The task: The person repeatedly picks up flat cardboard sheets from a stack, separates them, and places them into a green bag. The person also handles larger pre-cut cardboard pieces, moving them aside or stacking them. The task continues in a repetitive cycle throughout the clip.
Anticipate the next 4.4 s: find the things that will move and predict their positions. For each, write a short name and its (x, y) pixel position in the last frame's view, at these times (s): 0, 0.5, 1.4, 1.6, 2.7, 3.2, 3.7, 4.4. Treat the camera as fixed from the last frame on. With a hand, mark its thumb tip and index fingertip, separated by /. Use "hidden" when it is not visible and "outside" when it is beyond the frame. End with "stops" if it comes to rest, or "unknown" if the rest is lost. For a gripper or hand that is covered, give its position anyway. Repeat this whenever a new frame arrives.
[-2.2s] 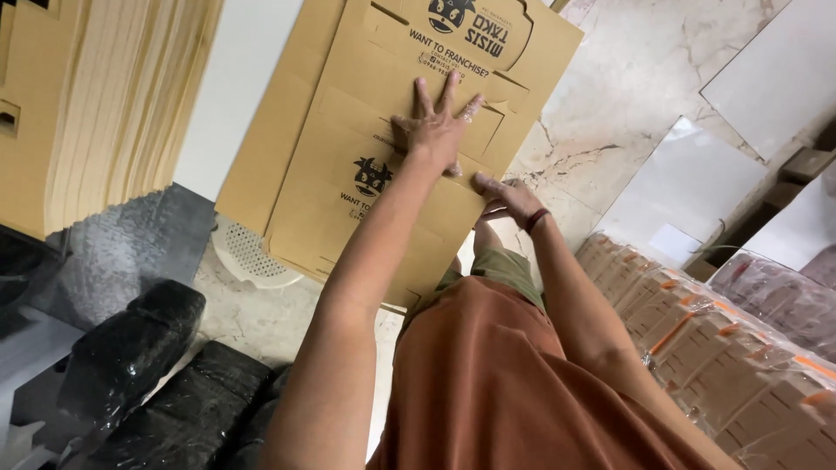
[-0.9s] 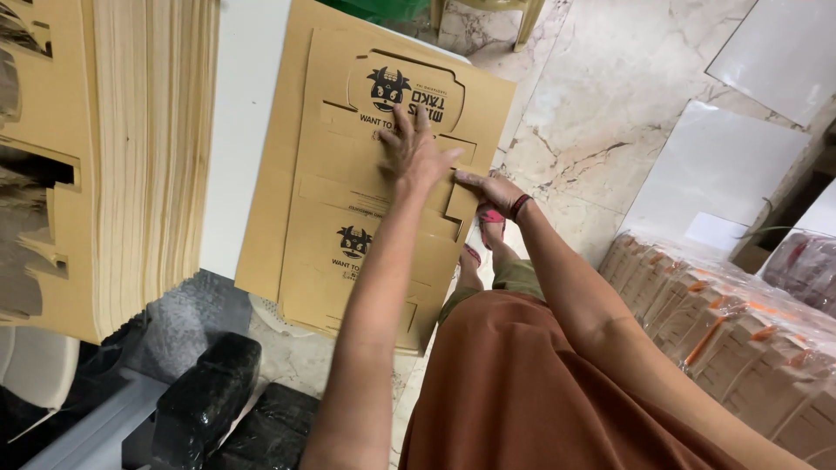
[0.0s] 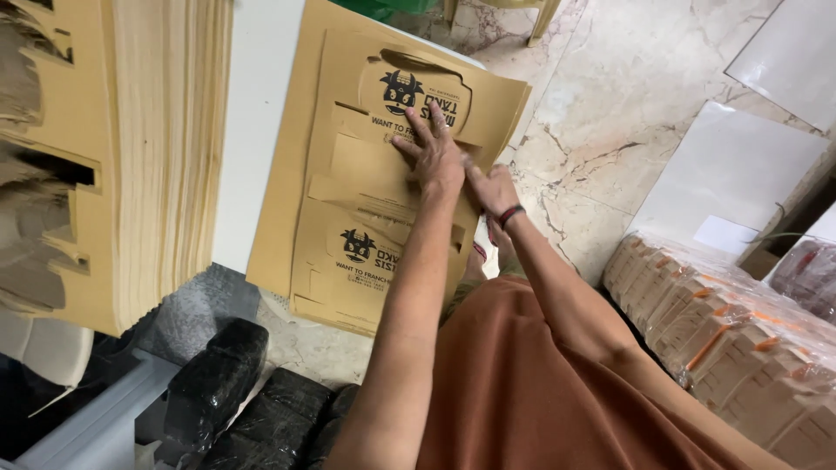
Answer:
printed die-cut cardboard sheet: (398, 196) (395, 198) (392, 208) (391, 222) (378, 247) (380, 238) (376, 237) (377, 230)
left hand: (461, 158)/(429, 109) (438, 165)/(439, 122) (307, 276)/(288, 261) (306, 281)/(290, 265) (319, 346)/(340, 334) (353, 335)/(351, 327) (394, 341)/(387, 290) (391, 338)/(389, 286)
right hand: (462, 166)/(468, 183) (474, 174)/(478, 189) (432, 321)/(439, 309) (425, 331)/(429, 323) (400, 359)/(397, 353) (407, 347)/(405, 344) (408, 339)/(409, 334) (404, 342)/(405, 350)

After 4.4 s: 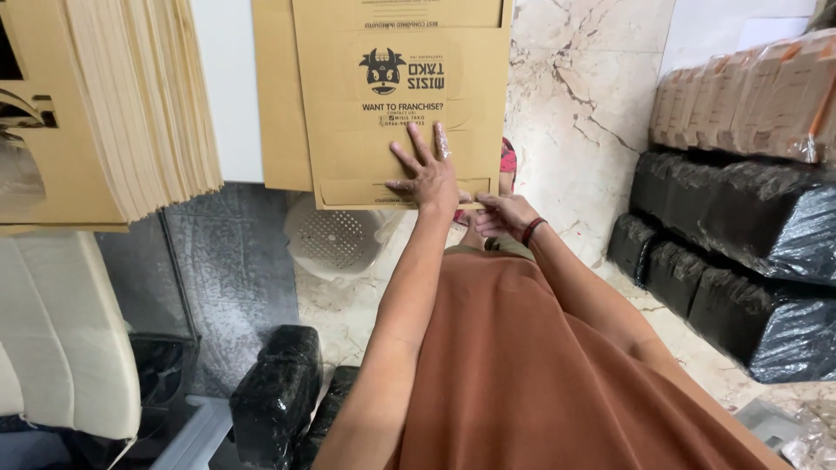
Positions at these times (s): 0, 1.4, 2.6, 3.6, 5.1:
printed die-cut cardboard sheet: (402, 55) (403, 35) (407, 32) (405, 33) (438, 53)
left hand: (457, 200)/(436, 128) (453, 170)/(437, 107) (468, 116)/(426, 50) (456, 126)/(432, 66) (348, 15)/(309, 8)
right hand: (474, 196)/(477, 211) (477, 144)/(472, 157) (476, 107)/(471, 124) (467, 106)/(476, 121) (495, 57)/(490, 67)

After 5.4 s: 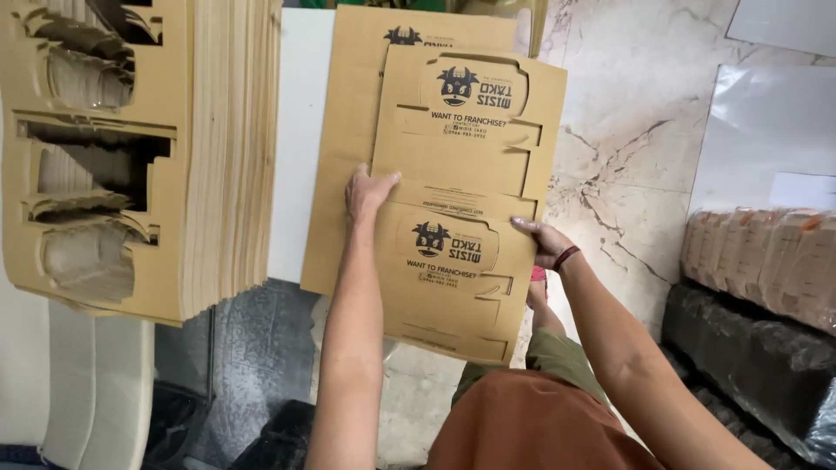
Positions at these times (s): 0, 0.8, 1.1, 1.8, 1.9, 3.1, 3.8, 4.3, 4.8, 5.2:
printed die-cut cardboard sheet: (464, 200) (526, 215) (597, 169) (414, 200) (413, 211) (395, 182) (394, 180) (391, 166) (384, 153) (391, 158)
left hand: (397, 176)/(363, 163) (490, 206)/(482, 195) (534, 206)/(520, 196) (487, 243)/(506, 236) (491, 241)/(510, 233) (447, 43)/(411, 42) (461, 61)/(423, 46) (485, 46)/(421, 56) (496, 56)/(418, 50) (468, 67)/(423, 60)
right hand: (512, 218)/(506, 219) (587, 247)/(575, 246) (684, 191)/(666, 193) (297, 121)/(277, 84) (319, 117)/(314, 82) (451, 41)/(465, 36) (467, 26)/(468, 29) (512, 34)/(530, 45) (511, 43)/(541, 22) (520, 19)/(532, 43)

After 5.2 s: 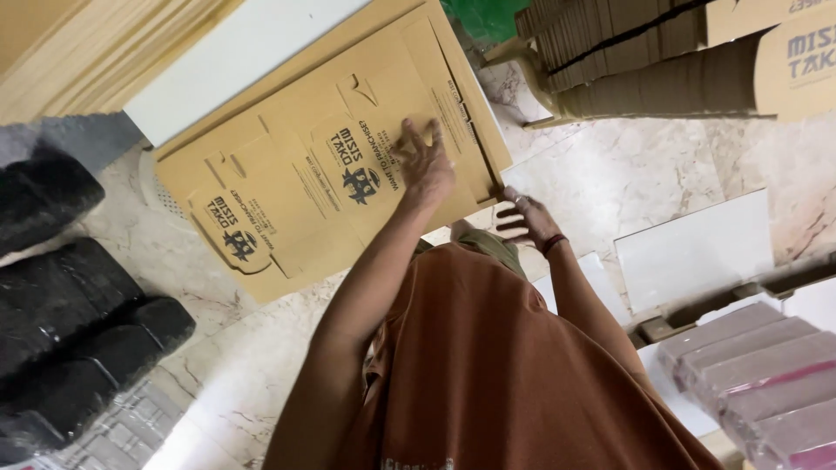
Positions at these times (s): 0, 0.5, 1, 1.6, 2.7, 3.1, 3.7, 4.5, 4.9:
printed die-cut cardboard sheet: (329, 164) (339, 171) (349, 170) (349, 172) (341, 181) (336, 176) (330, 178) (346, 176) (335, 175)
left hand: (447, 166)/(428, 119) (425, 194)/(450, 138) (415, 168)/(450, 125) (417, 206)/(444, 156) (393, 172)/(436, 184) (360, 182)/(415, 165) (350, 184)/(393, 154) (489, 212)/(484, 185) (467, 221)/(453, 207)
right hand: (501, 189)/(498, 197) (455, 200)/(453, 196) (442, 189)/(440, 198) (424, 215)/(427, 213) (387, 224)/(385, 219) (398, 222)/(403, 227) (363, 246)/(366, 244) (499, 174)/(498, 177) (472, 153)/(482, 161)

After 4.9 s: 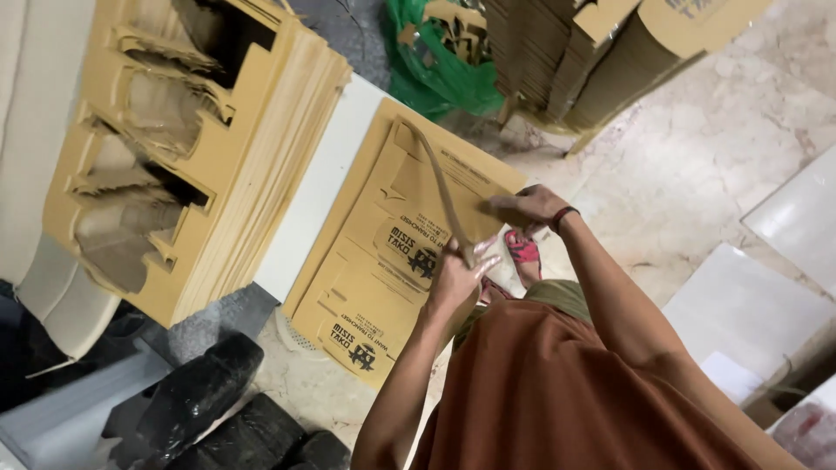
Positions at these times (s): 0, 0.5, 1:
printed die-cut cardboard sheet: (389, 268) (357, 283) (355, 287)
cardboard box cutout: (447, 211) (447, 202) (509, 201)
left hand: (504, 261)/(488, 254) (466, 289)/(446, 273) (481, 277)/(461, 241)
right hand: (495, 205)/(512, 208) (494, 194)/(507, 187) (558, 201)/(578, 192)

